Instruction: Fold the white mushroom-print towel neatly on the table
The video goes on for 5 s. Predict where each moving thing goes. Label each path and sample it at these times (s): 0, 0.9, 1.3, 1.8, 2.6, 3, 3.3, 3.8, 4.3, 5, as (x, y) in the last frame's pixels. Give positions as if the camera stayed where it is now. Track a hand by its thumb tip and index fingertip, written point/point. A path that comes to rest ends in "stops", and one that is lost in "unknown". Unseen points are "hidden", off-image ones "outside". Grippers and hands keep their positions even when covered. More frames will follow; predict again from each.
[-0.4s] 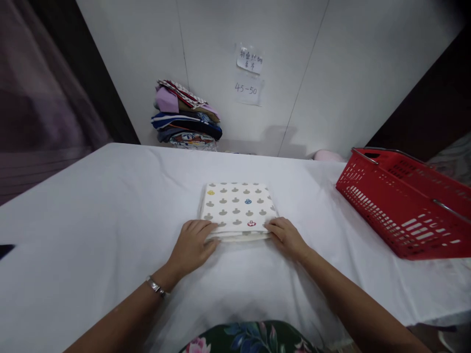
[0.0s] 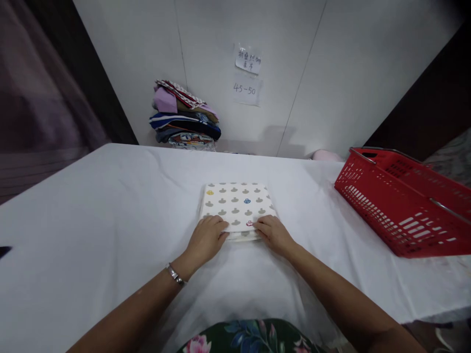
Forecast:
left hand: (227, 231)/(229, 229) (229, 235)/(228, 235) (243, 236)/(243, 218) (234, 216)/(234, 209) (218, 207)/(208, 197) (216, 206)/(201, 194) (211, 202)/(198, 188) (264, 242)/(265, 233) (262, 235)/(266, 234) (257, 238)/(264, 236)
right hand: (258, 230)/(251, 226) (261, 234)/(252, 232) (258, 225)/(250, 223) (238, 222)/(237, 208) (259, 209)/(264, 197) unknown

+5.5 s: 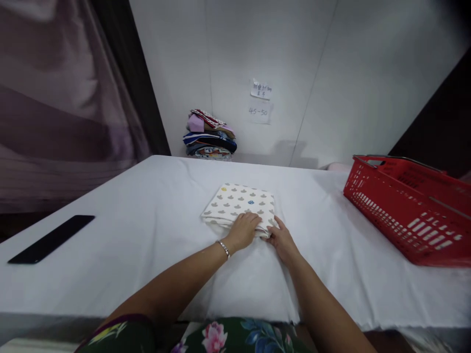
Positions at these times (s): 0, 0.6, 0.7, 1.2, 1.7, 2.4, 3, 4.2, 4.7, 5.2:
left hand: (253, 228)/(263, 222) (226, 223)/(230, 215) (224, 221)/(229, 216) (221, 218)/(224, 213) (219, 217)/(224, 216) (219, 217)/(225, 217) (219, 219)/(224, 216) (221, 223)/(220, 227) (209, 224)/(212, 225) (204, 219)/(207, 214)
right hand: (267, 226)/(274, 216) (268, 227)/(274, 215) (268, 227)/(274, 216) (268, 222)/(272, 216) (266, 226)/(274, 217) (266, 226)/(273, 216) (249, 228)/(245, 217) (227, 217)/(223, 212) (226, 221)/(222, 216) (219, 214)/(216, 207)

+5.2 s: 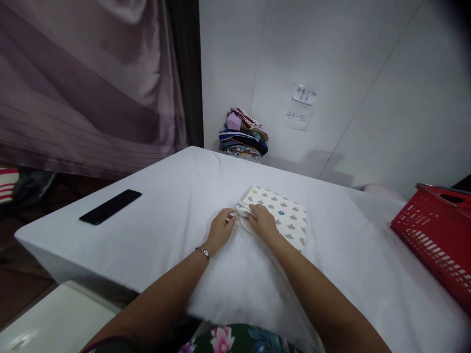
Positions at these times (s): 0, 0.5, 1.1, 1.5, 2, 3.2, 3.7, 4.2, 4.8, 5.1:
left hand: (235, 218)/(237, 214) (243, 218)/(237, 217) (238, 217)/(235, 205) (238, 213)/(237, 208) (238, 212)/(236, 205) (233, 214)/(242, 213) (234, 220)/(245, 211) (237, 220)/(245, 220) (245, 223)/(254, 221) (255, 229)/(264, 225)
right hand: (250, 216)/(247, 208) (247, 216)/(246, 210) (246, 220)/(243, 218) (257, 220)/(254, 209) (263, 229)/(258, 217) (263, 231)/(257, 226) (263, 233)/(257, 227) (265, 234)/(257, 229) (283, 244)/(274, 234) (286, 249)/(279, 236)

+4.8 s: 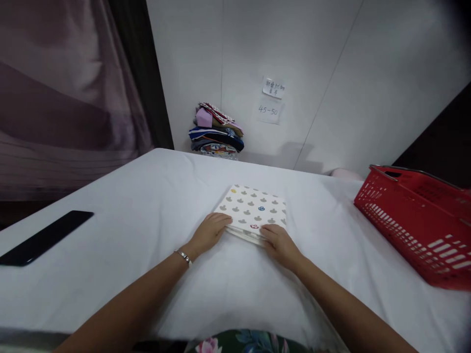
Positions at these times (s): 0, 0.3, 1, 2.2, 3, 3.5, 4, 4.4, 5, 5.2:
white mushroom-print towel: (253, 213) (253, 212) (253, 212) (257, 220) (260, 221) (259, 222) (251, 228) (251, 230) (261, 226) (260, 226)
left hand: (225, 226)/(234, 222) (236, 231)/(245, 225) (235, 215)/(236, 216) (253, 226)/(248, 212) (233, 208)/(222, 205) (238, 210)/(230, 209) (236, 200)/(225, 194) (236, 200)/(226, 193) (231, 186)/(229, 186) (223, 205)/(220, 212)
right hand: (265, 240)/(256, 232) (269, 245)/(261, 233) (272, 245)/(265, 232) (265, 212)/(266, 201) (284, 211)/(290, 206) (283, 212)/(285, 209) (286, 230)/(294, 219) (273, 210)/(273, 202) (282, 223)/(282, 221) (281, 213)/(282, 212)

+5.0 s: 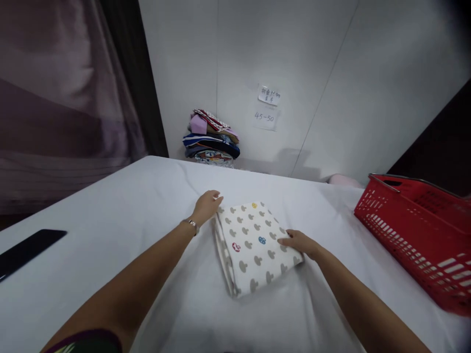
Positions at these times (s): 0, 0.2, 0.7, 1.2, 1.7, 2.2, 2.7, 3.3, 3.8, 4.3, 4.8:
left hand: (224, 199)/(222, 198) (214, 221)/(210, 229) (221, 229)/(219, 237) (220, 229)/(220, 234) (216, 226)/(218, 228) (221, 216)/(218, 222) (217, 217)/(217, 222) (235, 222)/(232, 209) (237, 226)/(234, 215) (226, 233)/(213, 222) (232, 229)/(219, 215)
right hand: (280, 240)/(279, 237) (278, 229)/(280, 226) (225, 237)/(228, 234) (229, 234)/(226, 236) (226, 238)/(223, 240) (228, 255)/(229, 242) (234, 262)/(229, 260) (226, 269)/(221, 264) (214, 324)/(210, 298) (275, 227)/(278, 221) (283, 238)/(284, 232)

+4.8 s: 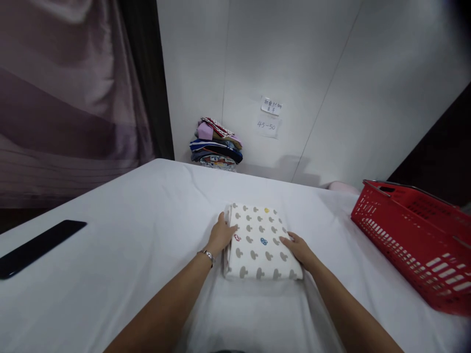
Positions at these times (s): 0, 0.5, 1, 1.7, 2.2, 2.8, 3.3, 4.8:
left hand: (235, 226)/(223, 213) (238, 240)/(227, 224) (228, 217)/(230, 219) (235, 212)/(233, 212) (234, 213)/(235, 211) (233, 216)/(233, 213) (239, 229)/(238, 229) (233, 256)/(228, 268)
right hand: (282, 235)/(284, 232) (247, 226)/(244, 213) (238, 209)/(236, 202) (237, 202)/(236, 204) (236, 208)/(229, 203) (239, 209)/(229, 203) (236, 208)/(228, 200) (230, 216)/(228, 209)

